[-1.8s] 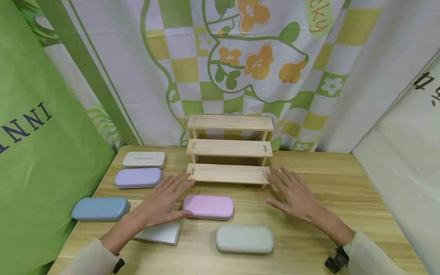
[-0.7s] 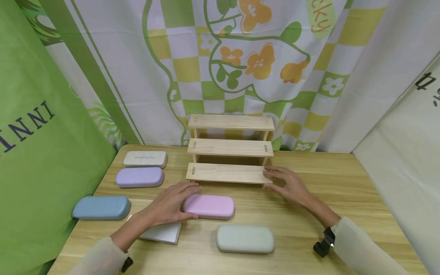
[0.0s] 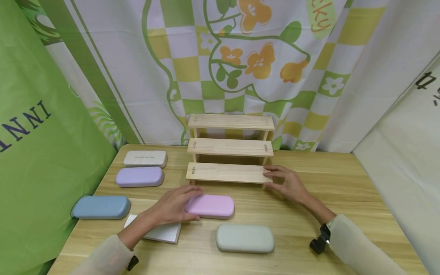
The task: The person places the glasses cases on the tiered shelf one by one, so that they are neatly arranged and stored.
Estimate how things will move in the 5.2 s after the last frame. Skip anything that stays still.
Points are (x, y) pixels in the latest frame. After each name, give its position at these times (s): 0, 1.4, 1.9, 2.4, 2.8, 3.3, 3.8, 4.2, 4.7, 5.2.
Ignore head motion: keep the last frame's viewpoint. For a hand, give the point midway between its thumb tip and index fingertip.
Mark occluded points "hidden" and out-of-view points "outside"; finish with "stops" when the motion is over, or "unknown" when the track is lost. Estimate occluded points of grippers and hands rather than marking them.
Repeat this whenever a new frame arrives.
pink glasses case: (209, 205) (210, 206) (209, 203) (211, 197) (213, 188) (218, 176) (223, 159) (226, 146) (233, 132) (242, 125)
left hand: (205, 204) (206, 204) (204, 201) (205, 196) (207, 187) (213, 175) (217, 158) (220, 146) (226, 132) (236, 125)

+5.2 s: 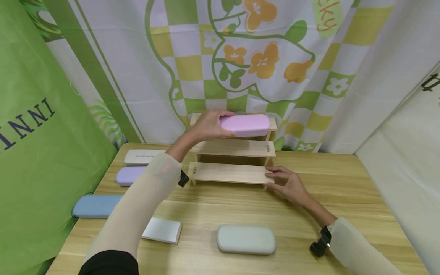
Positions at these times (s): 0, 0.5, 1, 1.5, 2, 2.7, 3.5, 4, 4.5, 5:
pink glasses case: (245, 125) (252, 122) (257, 122) (258, 120) stops
left hand: (239, 125) (245, 123) (250, 121) (251, 120) (252, 117) (253, 115) (257, 122) (257, 141) (242, 168) (239, 198)

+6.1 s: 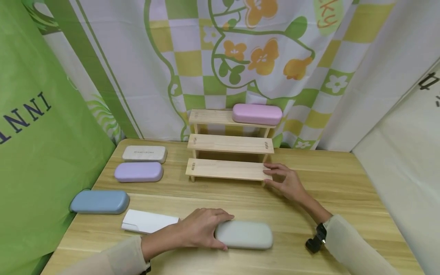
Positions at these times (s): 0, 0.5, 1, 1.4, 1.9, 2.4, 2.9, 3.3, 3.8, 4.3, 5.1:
grey-green glasses case: (243, 235) (243, 235) (244, 235) (243, 233) (241, 231) (238, 221) (234, 207) (232, 196) (224, 177) (214, 158) (205, 130)
left hand: (233, 231) (233, 233) (233, 230) (231, 229) (230, 226) (226, 217) (222, 204) (219, 194) (211, 175) (203, 157) (194, 130)

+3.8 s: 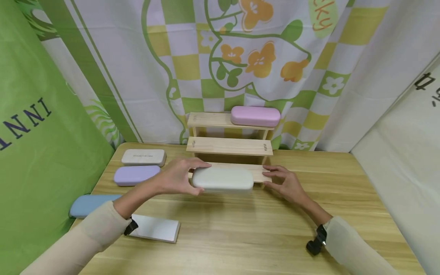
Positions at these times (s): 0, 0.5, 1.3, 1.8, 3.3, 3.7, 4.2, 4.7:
grey-green glasses case: (223, 179) (213, 160) (204, 133) (201, 123) (203, 115) stops
left hand: (210, 178) (201, 159) (192, 133) (191, 123) (193, 115) (194, 114) stops

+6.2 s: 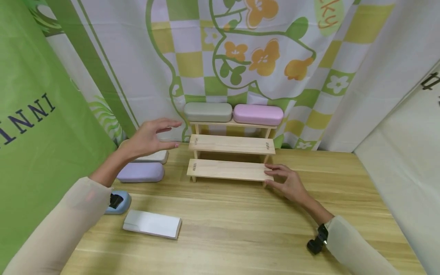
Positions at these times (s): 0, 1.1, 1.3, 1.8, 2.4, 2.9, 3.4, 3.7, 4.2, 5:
white rectangular glasses case: (153, 225) (153, 225) (153, 225) (153, 225) (153, 225) (153, 224) (153, 223) (154, 223) (159, 220) (170, 208)
left hand: (184, 136) (168, 183) (165, 191) (157, 207) (153, 219) (152, 221) (152, 221) (153, 221) (157, 218) (167, 208)

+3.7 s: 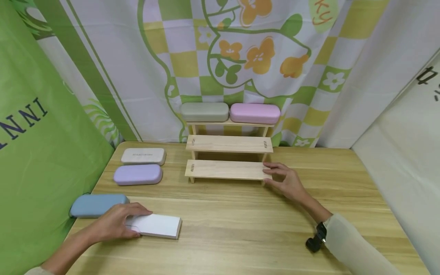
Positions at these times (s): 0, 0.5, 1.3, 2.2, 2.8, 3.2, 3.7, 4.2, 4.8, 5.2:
white rectangular glasses case: (153, 225) (157, 222) (168, 210) (187, 189) (198, 176) (205, 167) (218, 159) (232, 151) (238, 148) (241, 146)
left hand: (151, 223) (155, 220) (165, 210) (182, 189) (193, 176) (201, 168) (213, 159) (225, 152) (233, 148) (236, 146)

